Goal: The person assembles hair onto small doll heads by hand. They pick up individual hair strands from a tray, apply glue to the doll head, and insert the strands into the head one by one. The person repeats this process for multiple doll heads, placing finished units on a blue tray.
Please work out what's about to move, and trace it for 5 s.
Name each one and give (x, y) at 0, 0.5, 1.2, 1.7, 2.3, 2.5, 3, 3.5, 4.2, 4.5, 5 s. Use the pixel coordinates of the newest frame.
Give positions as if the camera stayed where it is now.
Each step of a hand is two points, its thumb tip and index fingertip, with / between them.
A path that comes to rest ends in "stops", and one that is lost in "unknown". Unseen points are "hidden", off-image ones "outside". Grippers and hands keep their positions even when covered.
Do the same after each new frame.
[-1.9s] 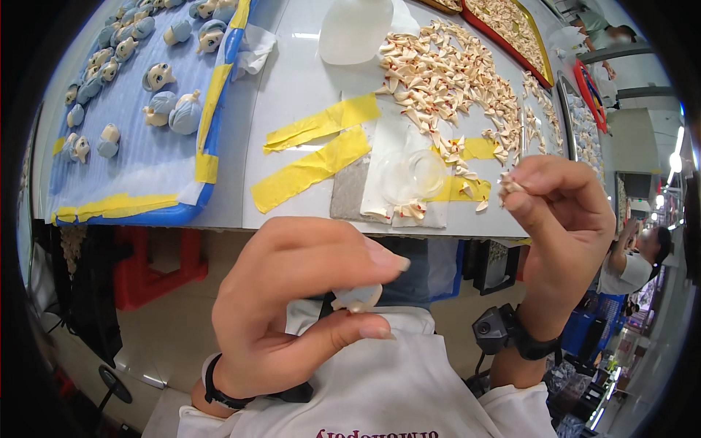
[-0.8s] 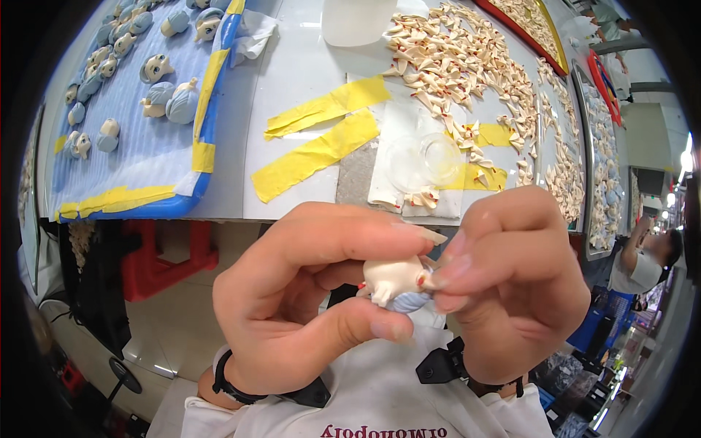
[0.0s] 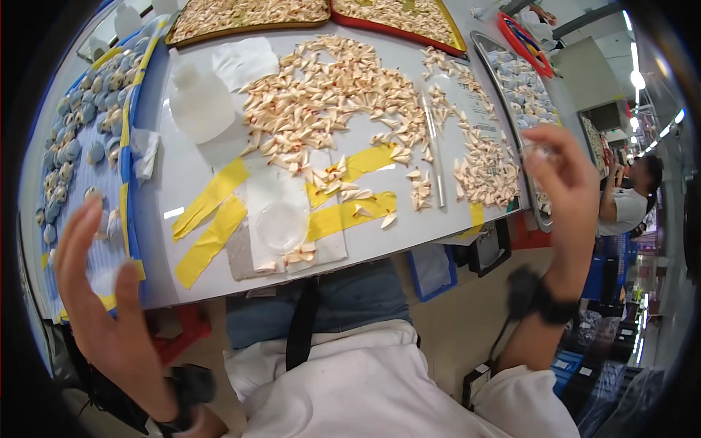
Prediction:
blue-haired doll head: (114, 226) (114, 226) (83, 244) (242, 346) (258, 331) (279, 335) (313, 336) (314, 354) (310, 345) (277, 332) (281, 323)
pointed cream doll ear: hidden hidden hidden (368, 185) (277, 217) (321, 291) (314, 376) (311, 363) (309, 346) (269, 344) (270, 332)
left hand: (122, 258)/(94, 212) (103, 219)/(102, 190) (77, 258)/(72, 241) (250, 390)/(228, 318) (269, 380)/(247, 310) (266, 383)/(261, 317) (309, 381)/(287, 328) (314, 370)/(282, 336) (313, 362)/(271, 321) (310, 365)/(251, 311) (306, 350)/(263, 295)
right hand: (536, 159)/(530, 138) (550, 158)/(547, 135) (533, 142)/(527, 129) (388, 187)/(379, 162) (294, 214)/(273, 200) (323, 288)/(338, 265) (313, 383)/(331, 361) (329, 350)/(324, 354) (394, 267)/(424, 242) (449, 167)/(439, 140) (425, 152)/(420, 143)

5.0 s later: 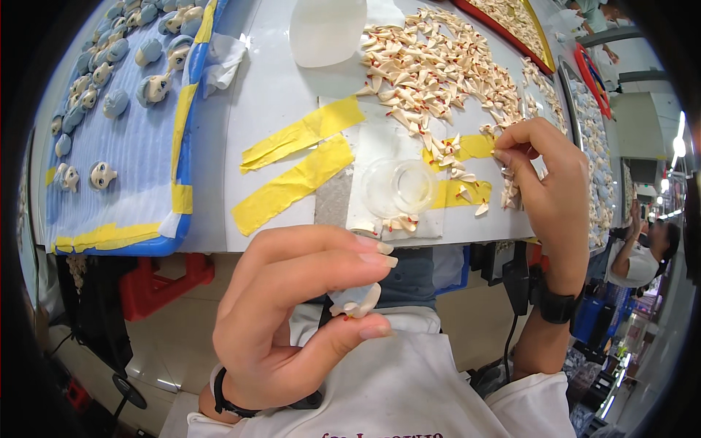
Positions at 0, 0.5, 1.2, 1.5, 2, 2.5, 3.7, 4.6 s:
blue-haired doll head: (355, 298) (342, 307) (319, 307) (314, 304) (311, 301) (309, 303) (339, 311) (405, 332)
pointed cream doll ear: (353, 310) (334, 317) (307, 318) (301, 313) (298, 310) (289, 312) (310, 317) hidden
pointed cream doll ear: (496, 153) (549, 144) (574, 158) (567, 165) (537, 167) (543, 168) (451, 276) (432, 323)
left hand: (387, 333)/(359, 265) (376, 345)/(347, 276) (364, 349)/(321, 273) (355, 342)/(317, 271) (349, 334)/(312, 268) (348, 343)/(307, 268) (378, 365)/(339, 259) (424, 368)/(404, 305)
right hand: (515, 152)/(513, 142) (563, 149)/(554, 144) (584, 163)/(578, 145) (573, 169)/(568, 150) (555, 181)/(541, 168) (547, 170)/(549, 150) (445, 298)/(473, 267) (418, 380)/(445, 278)

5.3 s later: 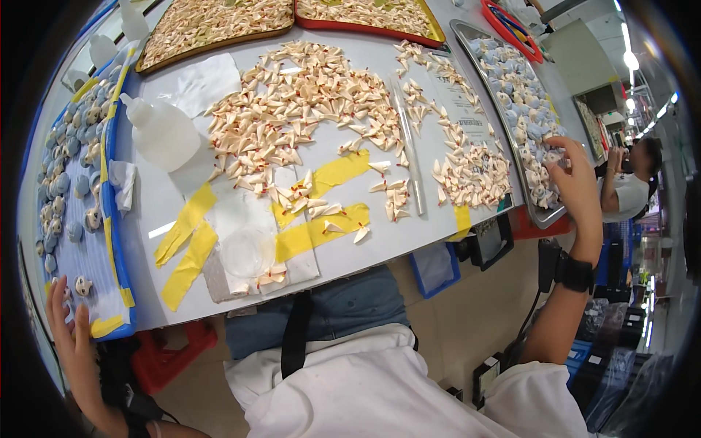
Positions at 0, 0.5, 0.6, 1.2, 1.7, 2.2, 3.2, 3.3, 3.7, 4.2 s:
blue-haired doll head: (83, 287) (61, 290) (59, 289) (125, 364) (134, 365) (130, 354) (251, 351) (250, 350) (256, 343) (297, 366)
pointed cream doll ear: hidden (478, 149) (482, 149) (513, 134) (490, 141) (474, 146) (262, 232) (258, 243) (250, 267) (255, 379)
left hand: (73, 304)/(62, 280) (65, 290)/(61, 282) (62, 296)/(58, 287) (158, 378)/(123, 356) (172, 381)/(137, 369) (157, 384)/(123, 342) (234, 400)/(199, 349) (233, 398)/(196, 347) (229, 403)/(185, 327) (272, 399)/(228, 359)
right hand: (557, 163)/(555, 143) (489, 151)/(490, 143) (492, 149)/(494, 143) (517, 140)/(516, 129) (498, 150)/(485, 129) (487, 156)/(485, 138) (283, 222)/(265, 215) (273, 234)/(252, 226) (256, 282)/(260, 261) (265, 364)/(259, 375)

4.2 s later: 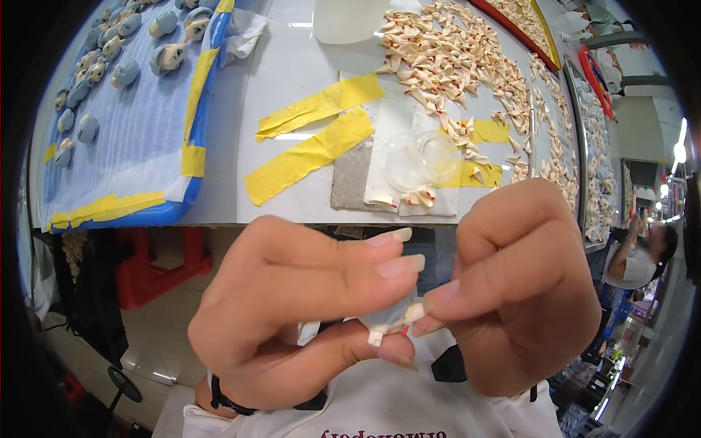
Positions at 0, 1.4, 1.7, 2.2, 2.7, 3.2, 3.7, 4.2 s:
blue-haired doll head: (389, 312) (323, 270) (336, 273) (362, 290) (352, 283) (358, 285) (319, 275) (326, 287)
pointed cream doll ear: (413, 314) (353, 268) (361, 284) (386, 304) (377, 298) (385, 300) (327, 295) hidden
pointed cream doll ear: hidden (523, 80) (559, 138) (559, 203) (543, 184) (548, 183) (518, 174) (492, 169)
left hand: (395, 347)/(377, 282) (359, 307)/(315, 232) (360, 310)/(323, 256) (379, 327)/(357, 285) (374, 326)/(344, 275) (378, 328)/(347, 283) (354, 305)/(320, 249) (372, 332)/(330, 269)
right hand: (416, 296)/(454, 303) (535, 80)/(536, 73) (568, 143)/(574, 131) (559, 207)/(561, 191) (546, 194)/(546, 172) (533, 195)/(544, 172) (518, 182)/(534, 173) (502, 177)/(518, 162)

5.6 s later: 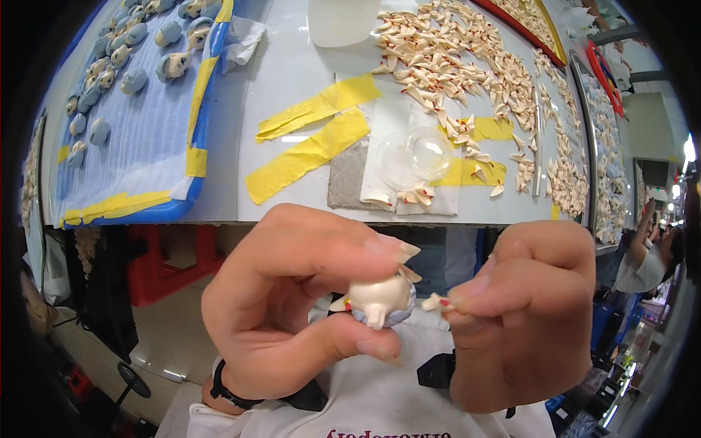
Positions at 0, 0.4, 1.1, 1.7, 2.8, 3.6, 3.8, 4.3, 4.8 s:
blue-haired doll head: (380, 298) (393, 312) (379, 309) (228, 293) (258, 319) (345, 350) (298, 357) (295, 348) (288, 364)
pointed cream doll ear: (341, 304) (356, 326) (344, 320) (201, 307) (227, 325) (315, 362) (268, 369) (269, 365) hidden
pointed cream doll ear: (436, 303) (435, 306) (410, 304) (263, 293) (295, 326) (390, 349) (337, 357) (342, 360) (348, 363)
white wiping tissue: outside outside outside outside hidden (369, 354) (374, 294) (350, 323) (334, 342)
left hand: (408, 382)/(359, 253) (403, 401)/(353, 270) (396, 357)/(366, 272) (256, 357)/(209, 251) (286, 365)/(235, 268) (359, 354)/(319, 327) (323, 407)/(270, 316) (336, 398)/(268, 324) (330, 406)/(259, 336)
right hand: (449, 287)/(479, 286) (426, 282)/(465, 284) (443, 298)/(430, 294) (398, 42)/(349, 41) unknown

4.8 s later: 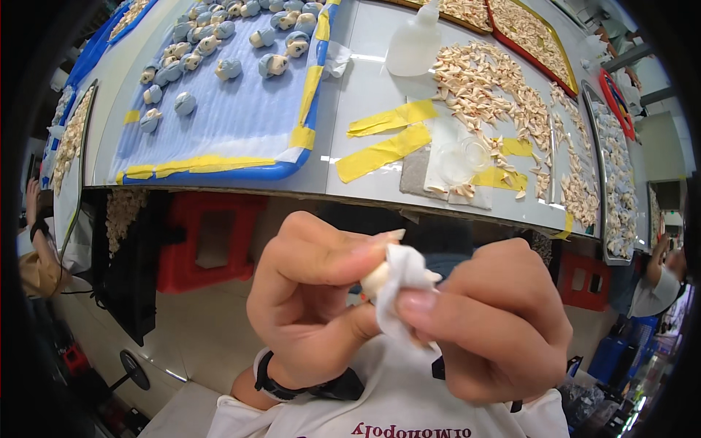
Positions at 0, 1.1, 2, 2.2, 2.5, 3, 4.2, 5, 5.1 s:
blue-haired doll head: (382, 283) (362, 275) (364, 262) (358, 257) (359, 253) (364, 267) (631, 180) hidden hidden
blue-haired doll head: (228, 69) (228, 69) (228, 69) (228, 69) (228, 69) (228, 69) (228, 69) (196, 92) (194, 92)
blue-haired doll head: (185, 104) (185, 104) (185, 104) (185, 104) (185, 104) (185, 104) (185, 104) (216, 109) (214, 112)
pointed cream doll ear: hidden (334, 287) (336, 271) (332, 263) (332, 261) hidden hidden hidden hidden
pointed cream doll ear: (432, 277) (396, 276) (394, 266) (387, 264) (391, 253) (400, 268) hidden hidden hidden
white wiping tissue: (403, 290) (443, 288) (490, 283) (574, 243) (584, 80) (383, 35) stops
left hand: (407, 329)/(365, 254) (377, 361)/(341, 235) (374, 317)/(340, 212) (371, 314)/(345, 209) (373, 301)/(345, 220) (388, 314)/(361, 231) (136, 53)/(149, 41) (194, 132)/(202, 98) (198, 134)/(205, 100)
right hand: (428, 310)/(408, 305) (456, 297)/(458, 269) (528, 269)/(524, 257) (608, 228)/(602, 209) (600, 65)/(588, 52) (590, 83)/(560, 27) (631, 190)/(631, 167) (589, 170)/(591, 164) (590, 167)/(592, 162)

